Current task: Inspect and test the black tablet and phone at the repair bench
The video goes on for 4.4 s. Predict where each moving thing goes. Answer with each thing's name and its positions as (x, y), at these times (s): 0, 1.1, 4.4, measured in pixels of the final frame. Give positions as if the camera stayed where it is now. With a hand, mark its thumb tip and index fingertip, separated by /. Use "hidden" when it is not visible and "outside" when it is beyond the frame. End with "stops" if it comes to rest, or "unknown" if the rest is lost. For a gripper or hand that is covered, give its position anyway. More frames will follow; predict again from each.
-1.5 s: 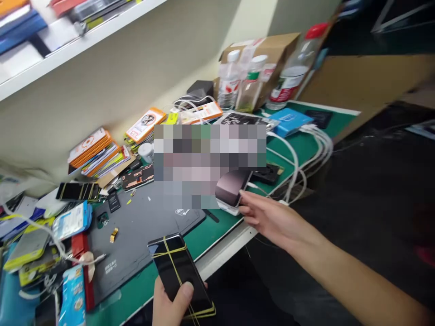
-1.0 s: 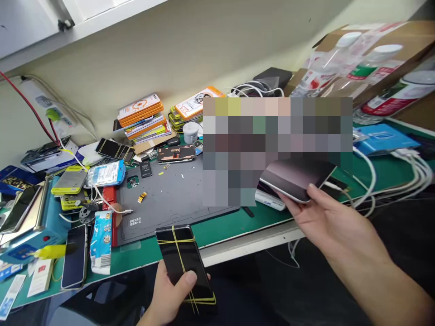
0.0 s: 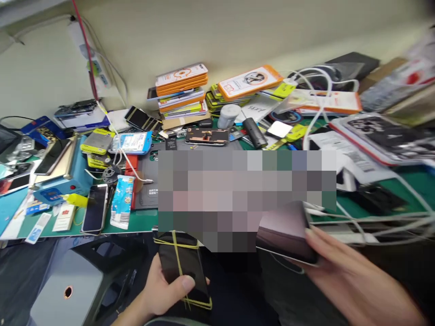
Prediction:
black phone with yellow rubber bands: (182, 270) (199, 238) hidden
left hand: (190, 279)/(194, 272) (206, 232)/(206, 225) unknown

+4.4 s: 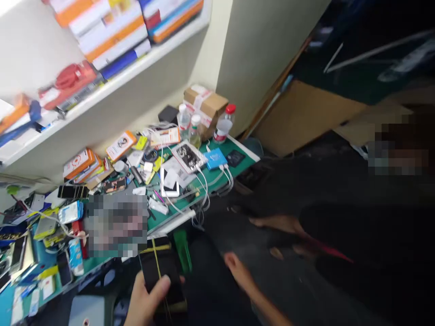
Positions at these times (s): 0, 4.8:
black phone with yellow rubber bands: (162, 276) (209, 195)
left hand: (168, 274)/(171, 273) (215, 188)/(217, 191)

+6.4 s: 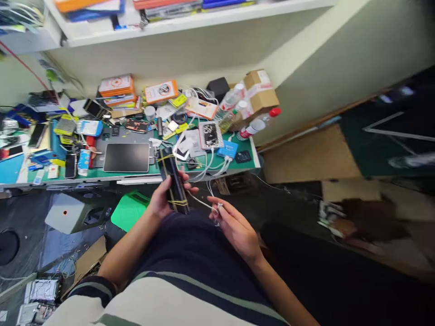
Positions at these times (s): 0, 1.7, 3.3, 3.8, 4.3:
black phone with yellow rubber bands: (173, 180) (144, 235) hidden hidden hidden
blue and white plastic packet: (84, 161) (84, 161) (59, 177) (89, 164) (84, 157)
left hand: (172, 173)/(179, 176) (143, 225)/(148, 223) (65, 177)/(62, 178) (89, 166)/(86, 166) (91, 161)/(87, 161)
right hand: (219, 209)/(208, 201) (185, 215)/(184, 215) unknown

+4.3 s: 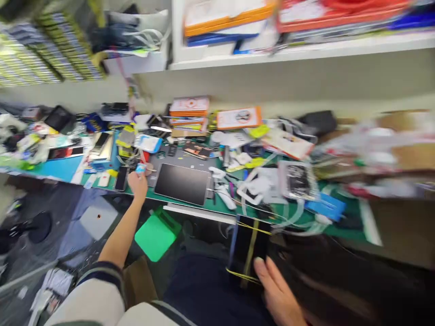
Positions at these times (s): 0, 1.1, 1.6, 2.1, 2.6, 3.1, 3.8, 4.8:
black phone with yellow rubber bands: hidden (354, 286) (291, 239) (248, 207) (216, 124) (190, 126) (160, 127) (150, 130)
blue and white plastic packet: (141, 168) (136, 179) stops
thin white charging lead: hidden hidden hidden (141, 158) (142, 123) (121, 132) (128, 129) (126, 133)
left hand: (147, 175)/(142, 173) (361, 289)/(337, 274) (189, 194)/(186, 189) (160, 172)/(158, 167) (154, 130)/(158, 131) (116, 131)/(120, 132) (140, 140)/(137, 146) (140, 137)/(136, 141)

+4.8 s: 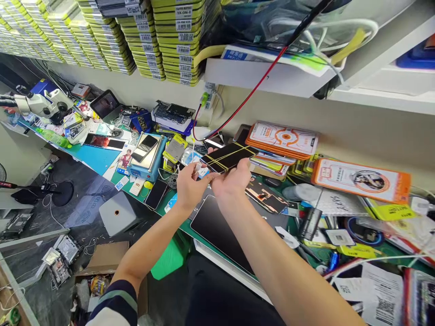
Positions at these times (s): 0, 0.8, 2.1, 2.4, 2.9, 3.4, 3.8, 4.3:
black phone with yellow rubber bands: (228, 157) (232, 153) (236, 152) (233, 157) (224, 162) (208, 154) (205, 152) (199, 153)
left hand: (220, 171)/(206, 169) (214, 168)/(207, 169) (210, 175)/(211, 180) (206, 170)/(207, 179) (227, 189)/(211, 160) (209, 176)/(195, 157) (207, 172)/(193, 157) (204, 170)/(190, 156)
right hand: (247, 157)/(232, 143) (250, 151)/(233, 139) (259, 148)/(226, 139) (250, 156)/(227, 146) (237, 162)/(218, 159) (252, 189)/(244, 189) (289, 262)/(281, 256) (292, 282)/(286, 276)

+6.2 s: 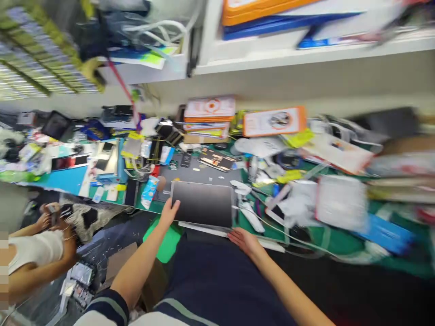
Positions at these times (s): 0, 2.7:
black tablet: (203, 204) (271, 278)
left hand: (179, 200)/(177, 198) outside/(244, 322)

